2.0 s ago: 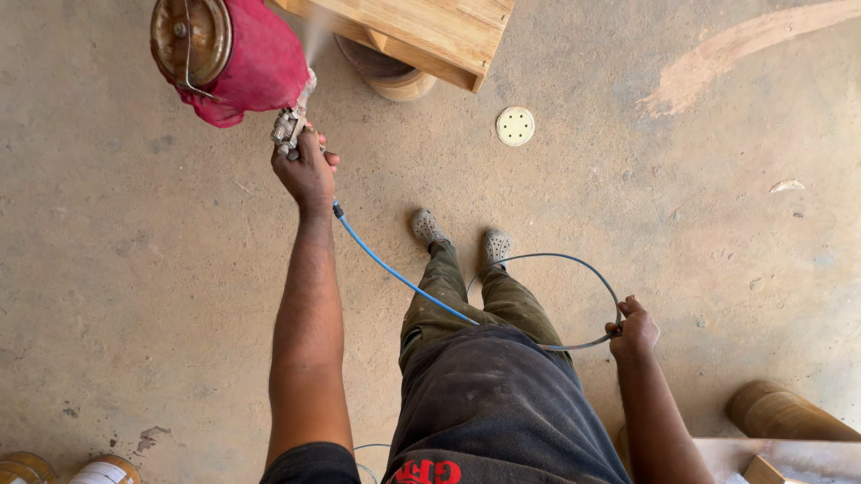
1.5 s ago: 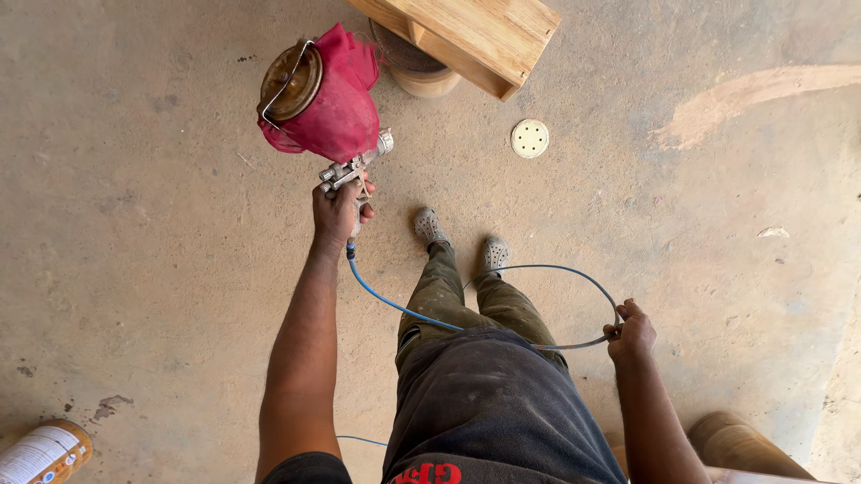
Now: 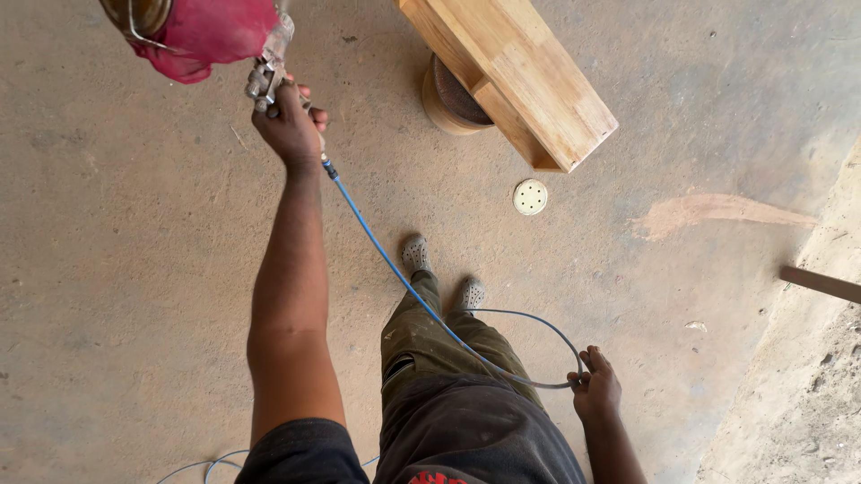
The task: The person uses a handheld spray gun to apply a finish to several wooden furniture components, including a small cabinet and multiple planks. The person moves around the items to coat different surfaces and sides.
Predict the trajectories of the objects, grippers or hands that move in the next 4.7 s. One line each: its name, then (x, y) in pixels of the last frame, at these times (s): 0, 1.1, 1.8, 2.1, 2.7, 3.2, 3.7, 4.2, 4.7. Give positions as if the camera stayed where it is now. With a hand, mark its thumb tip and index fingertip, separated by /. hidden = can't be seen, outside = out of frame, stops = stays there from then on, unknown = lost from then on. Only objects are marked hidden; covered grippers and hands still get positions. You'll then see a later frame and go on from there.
spray gun with red cloth-wrapped cup: (231, 40) (478, 285) (536, 343) (592, 348) (709, 212) (662, 63) outside outside outside
blue air hose: (577, 358) (666, 316) (754, 300) (856, 307) outside outside outside outside outside
left hand: (290, 84)/(296, 75) (493, 335)/(488, 332) (566, 379)/(562, 381) (621, 381)/(619, 373) (734, 245)/(733, 236) (703, 88)/(697, 79) outside outside outside
right hand: (595, 353)/(589, 349) (653, 270)/(643, 265) (742, 238)/(733, 236) (834, 249)/(827, 246) outside outside outside outside outside

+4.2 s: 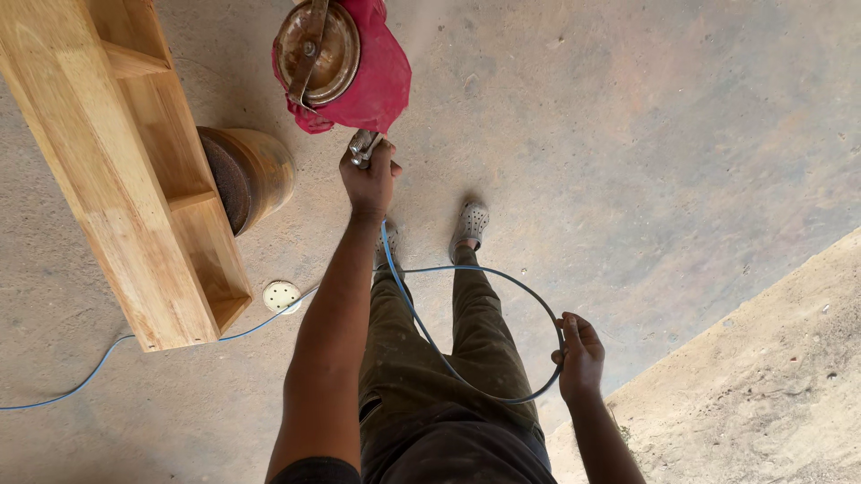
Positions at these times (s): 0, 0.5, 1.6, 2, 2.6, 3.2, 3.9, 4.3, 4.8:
spray gun with red cloth-wrapped cup: (350, 83) (256, 107) (131, 119) (86, 214) (262, 464) outside outside outside outside
blue air hose: (560, 336) (572, 318) (571, 277) (551, 246) (492, 201) (392, 341) outside outside outside
left hand: (385, 139)/(389, 136) (313, 154)/(318, 147) (230, 170)/(236, 163) (185, 240)/(193, 235) (323, 446)/(333, 432) outside outside outside outside
right hand: (571, 319)/(563, 317) (580, 302)/(571, 300) (579, 252)/(569, 252) (568, 204)/(562, 204) (492, 153)/(491, 150) (390, 256)/(412, 259) (169, 400)/(177, 408) outside outside

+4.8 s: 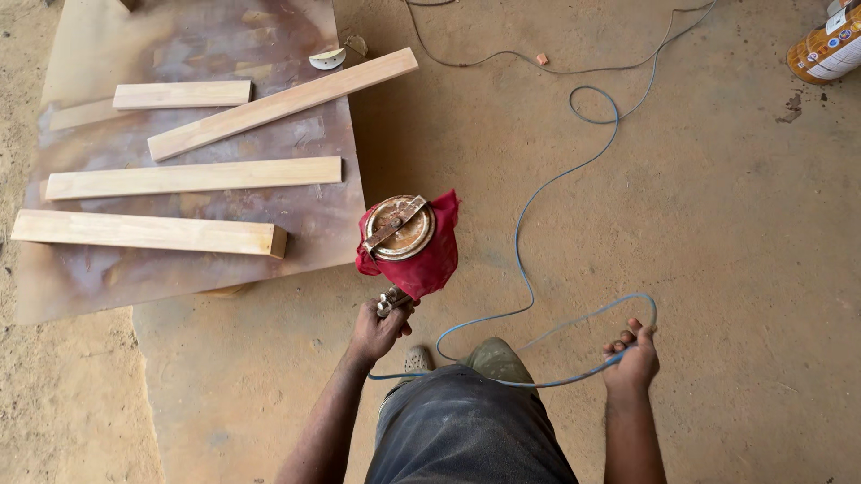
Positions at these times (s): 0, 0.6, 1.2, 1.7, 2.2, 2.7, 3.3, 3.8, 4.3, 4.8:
spray gun with red cloth-wrapped cup: (406, 250) (450, 74) outside outside outside outside outside outside outside outside
blue air hose: (612, 360) (676, 133) outside outside outside outside outside outside outside outside
left hand: (404, 306)/(414, 306) (452, 116)/(458, 123) outside outside outside outside outside outside outside outside
right hand: (651, 326)/(632, 323) (719, 152)/(702, 154) outside outside outside outside outside outside outside outside

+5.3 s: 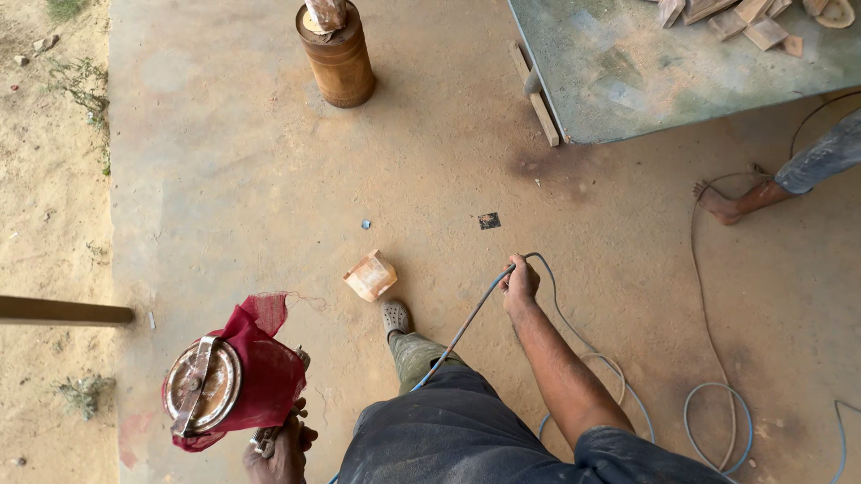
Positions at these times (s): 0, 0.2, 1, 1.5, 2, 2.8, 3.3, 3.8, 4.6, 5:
spray gun with red cloth-wrapped cup: (245, 386) (229, 308) (300, 172) (336, 292) (332, 440) outside outside outside outside outside
blue air hose: (506, 273) (486, 241) (341, 410) (88, 462) outside outside outside outside (93, 482) (22, 463)
left hand: (293, 421)/(296, 409) (269, 348)/(271, 338) (271, 210)/(279, 216) (284, 308)/(302, 315) (276, 427)/(288, 439) outside outside outside outside outside
right hand: (515, 258)/(512, 262) (498, 233)/(494, 238) (380, 393)/(372, 395) (124, 440)/(123, 428) outside outside (183, 471)/(188, 465) (186, 455)/(191, 451) (98, 413)/(108, 411) (47, 391)/(61, 389)

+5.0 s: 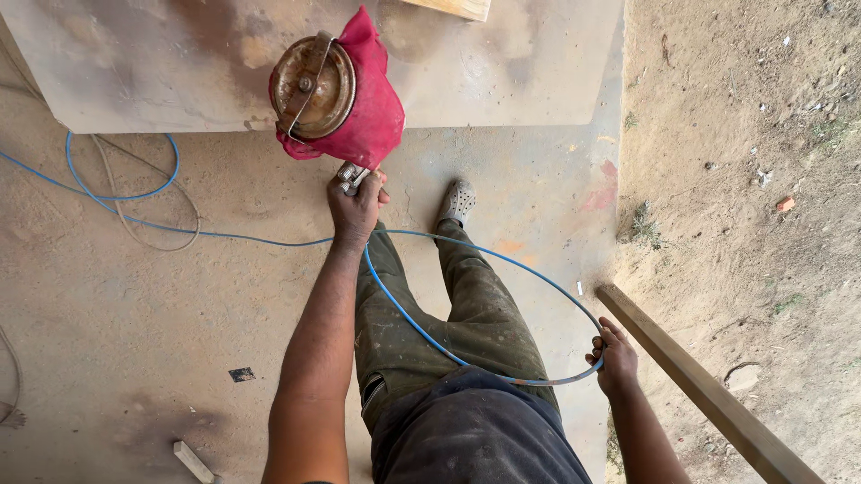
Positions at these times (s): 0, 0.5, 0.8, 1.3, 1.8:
spray gun with red cloth-wrapped cup: (343, 108) (362, 99) (358, 87) (375, 109) (461, 165)
blue air hose: (599, 328) (594, 332) (588, 332) (630, 319) (850, 286)
left hand: (373, 174)/(379, 171) (385, 163)/(388, 159) (378, 159)/(385, 157) (387, 174)/(389, 169) (507, 210)/(510, 201)
right hand: (604, 331)/(599, 319) (603, 336)/(596, 325) (601, 331)/(595, 321) (646, 317)/(638, 306) (822, 279)/(810, 272)

